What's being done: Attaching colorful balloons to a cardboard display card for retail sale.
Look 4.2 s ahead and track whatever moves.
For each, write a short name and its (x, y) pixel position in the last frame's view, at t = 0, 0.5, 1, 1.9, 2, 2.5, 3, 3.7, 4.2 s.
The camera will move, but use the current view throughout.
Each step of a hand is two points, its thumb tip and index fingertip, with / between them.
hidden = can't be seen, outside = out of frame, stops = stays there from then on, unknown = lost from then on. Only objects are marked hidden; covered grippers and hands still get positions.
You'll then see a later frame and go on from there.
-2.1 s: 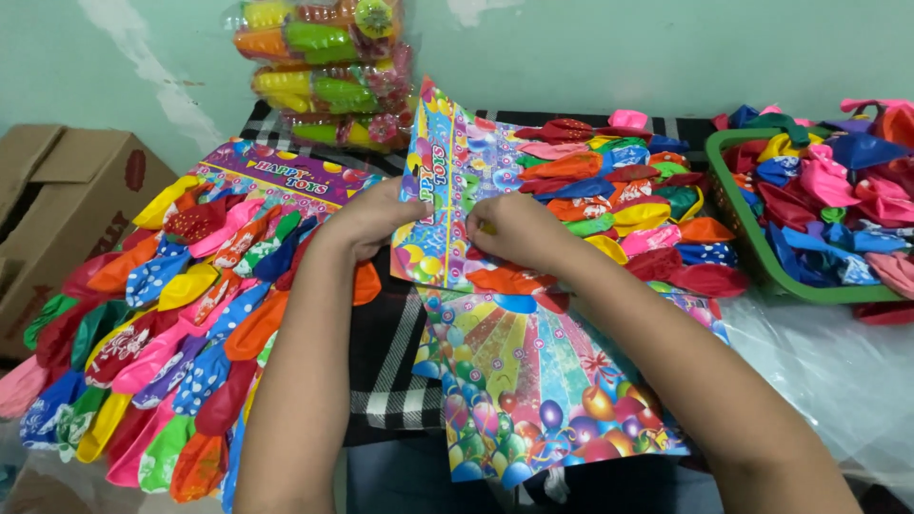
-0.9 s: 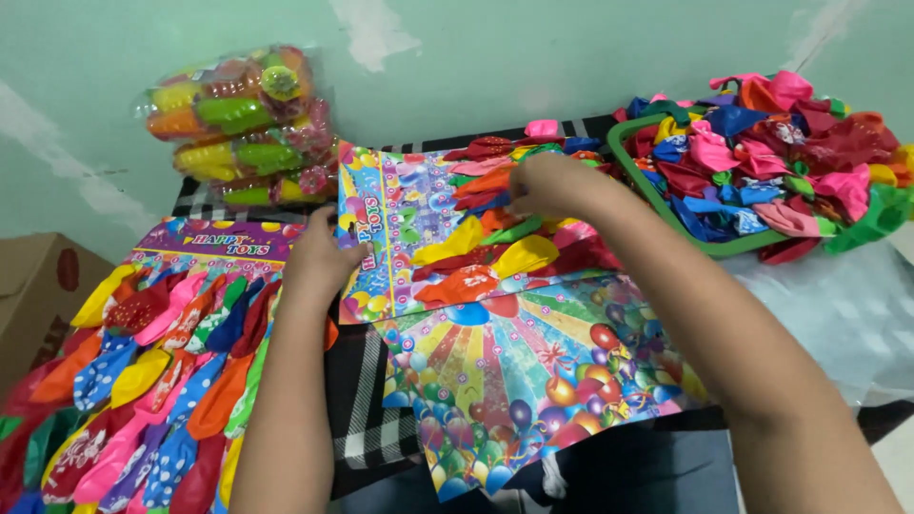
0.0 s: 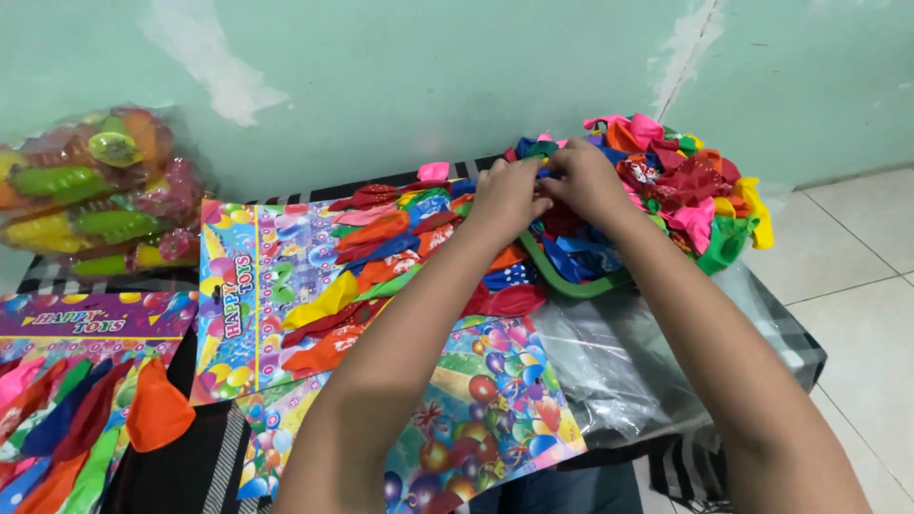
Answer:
Happy Toys display card with blue header: (357, 283) (357, 283) (357, 283) (357, 283) (357, 283) (352, 266) (358, 264) (342, 268) (346, 268)
blue printed balloon: (546, 174) (422, 191) (282, 238) (285, 257) (294, 249) (307, 275) (305, 285) (320, 281) (317, 284)
left hand: (546, 205)/(541, 165) (413, 193)/(416, 179) (276, 257)/(274, 236) (258, 263)/(247, 222) (258, 264)/(249, 227) (235, 279)/(235, 258) (238, 276)/(238, 259) (229, 286)/(234, 266) (248, 287)/(237, 266)
right hand: (547, 183)/(549, 171) (439, 190)/(427, 162) (272, 246)/(265, 233) (279, 251)/(271, 249) (287, 250)/(280, 248) (295, 296)/(291, 286) (296, 298)/(296, 293) (348, 273)/(342, 265) (328, 258)/(330, 254)

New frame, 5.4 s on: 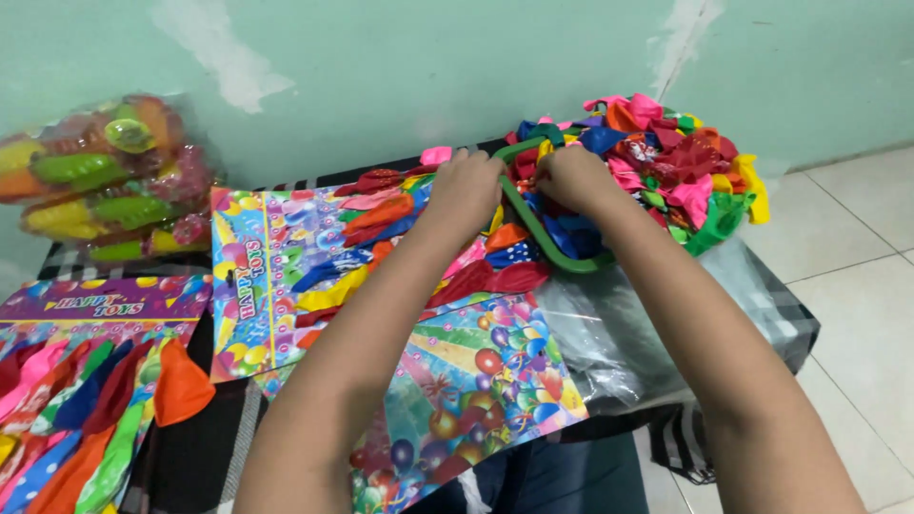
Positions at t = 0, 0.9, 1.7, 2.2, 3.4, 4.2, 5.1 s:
Happy Toys display card with blue header: (371, 261) (371, 261) (371, 261) (371, 261) (371, 261) (363, 247) (358, 248)
dark red balloon: hidden (508, 135) (332, 252) (302, 214) (303, 235) hidden hidden
left hand: (497, 184)/(499, 174) (524, 161)/(519, 135) (299, 235)/(305, 221) (290, 226)/(290, 215) (288, 235)/(276, 212) (244, 246)/(251, 240) (259, 251)/(263, 246)
right hand: (541, 184)/(538, 178) (523, 115)/(521, 119) (297, 223)/(290, 213) (294, 214)/(273, 207) (292, 237)/(286, 235) (301, 260)/(293, 257) (303, 269)/(303, 265)

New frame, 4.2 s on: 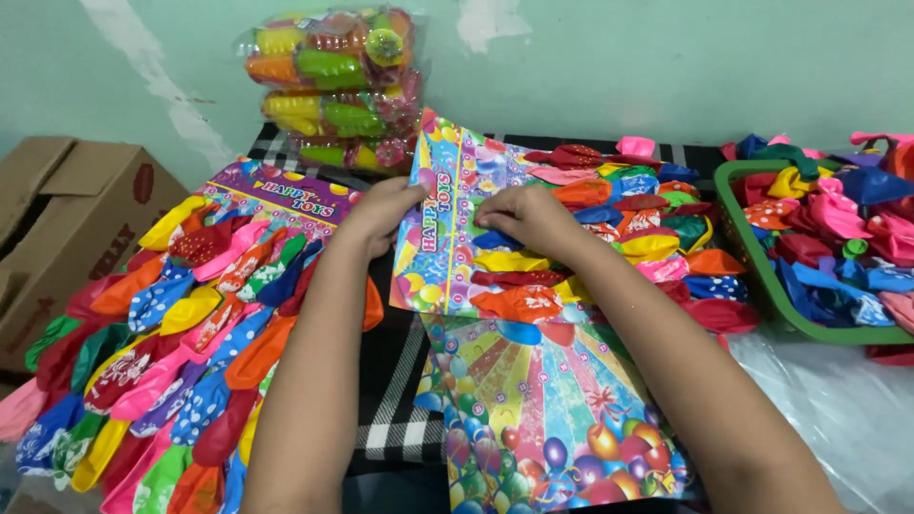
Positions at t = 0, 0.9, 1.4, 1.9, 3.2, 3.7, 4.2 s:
pink balloon: hidden hidden hidden hidden hidden (625, 143) (496, 225)
left hand: (432, 189)/(432, 185) (446, 200)/(444, 194) (449, 200)/(446, 197) (435, 200)/(426, 197) (770, 225)/(774, 197) (608, 171)/(615, 147) (483, 230)/(502, 212)
right hand: (482, 221)/(473, 215) (476, 230)/(476, 225) (484, 225)/(480, 219) (553, 218)/(553, 216) (772, 207)/(799, 207) (653, 132)/(649, 138) (506, 212)/(489, 178)

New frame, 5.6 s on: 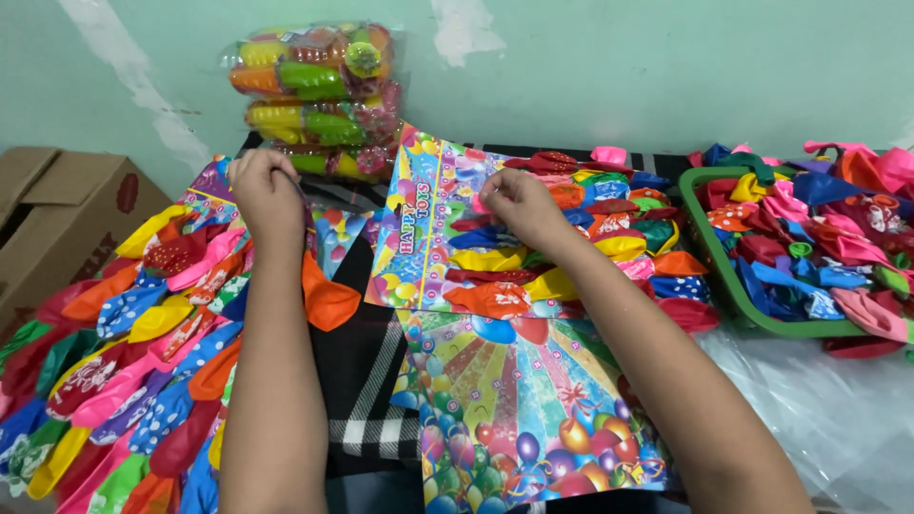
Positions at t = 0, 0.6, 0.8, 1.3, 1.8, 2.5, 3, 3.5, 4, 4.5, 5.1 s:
Happy Toys display card with blue header: (536, 240) (536, 240) (536, 240) (536, 240) (536, 240) (548, 236) (545, 235) (544, 236) (535, 247) (518, 263) (516, 267)
pink balloon: (486, 197) (474, 208) (472, 212) (460, 210) (455, 197) hidden hidden hidden (491, 215) (469, 225) (491, 219)
left hand: (274, 171)/(291, 180) (481, 215)/(478, 191) (472, 216)/(468, 190) (453, 205)/(439, 176) (441, 199)/(437, 173) (429, 219)/(429, 189) (431, 215)/(431, 187) (429, 211)/(427, 183) (431, 230)/(425, 202) (410, 259)/(407, 230) (401, 260)/(397, 232)
right hand: (485, 197)/(479, 196) (483, 207)/(473, 201) (478, 212)/(470, 206) (472, 207)/(460, 200) (468, 204)/(462, 198) (472, 215)/(470, 211) (467, 216)/(470, 215) (468, 219)/(464, 211) (530, 195)/(521, 186) (473, 240)/(491, 205) (594, 186)/(588, 176)

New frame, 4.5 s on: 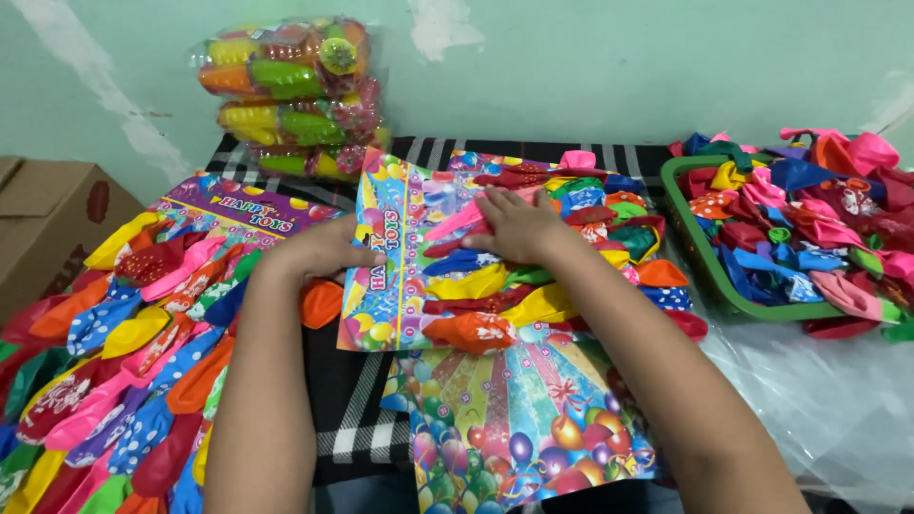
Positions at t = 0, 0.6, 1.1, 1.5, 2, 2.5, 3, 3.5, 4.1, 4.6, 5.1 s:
yellow balloon: hidden hidden hidden hidden hidden hidden hidden (678, 112) (506, 183) (508, 189) (482, 186)
left hand: (397, 260)/(392, 231) (387, 261)/(382, 233) (383, 262)/(381, 242) (391, 264)/(386, 239) (364, 193)/(350, 172) (666, 195)/(671, 184) (703, 194)/(701, 191) (670, 97)/(664, 93) (501, 217)/(503, 212) (492, 202)/(488, 192) (462, 194)/(459, 182)
right hand: (461, 238)/(477, 202) (580, 179)/(573, 168) (586, 176)/(606, 185) (542, 167)/(549, 144) (624, 160)/(638, 153) (730, 186)/(724, 184) (730, 186)/(740, 184) (711, 94)/(681, 135) (508, 157)/(501, 154) (508, 166)/(500, 142) (473, 187)/(465, 177)

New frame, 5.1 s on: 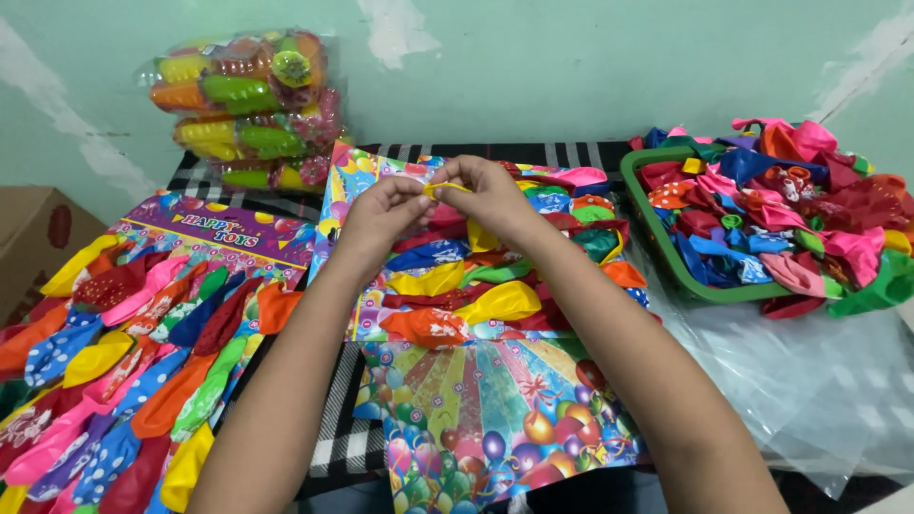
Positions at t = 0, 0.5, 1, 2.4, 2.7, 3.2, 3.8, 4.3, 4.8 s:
yellow balloon: (447, 190) (410, 170) hidden hidden hidden (404, 208) (437, 200) stops
left hand: (428, 199)/(426, 187) (392, 184)/(374, 160) (380, 190)/(366, 164) (359, 209)/(363, 184) (358, 210)/(363, 183) (356, 218)/(358, 191) (349, 216)/(345, 196) (512, 195)/(513, 172) (541, 233)/(547, 233)
right hand: (438, 191)/(429, 182) (396, 173)/(389, 167) (388, 187)/(379, 183) (402, 203)/(401, 198) (401, 208)/(401, 206) (413, 215)/(407, 201) (547, 131)/(549, 130) (670, 155)/(688, 152) (683, 134)/(661, 131)

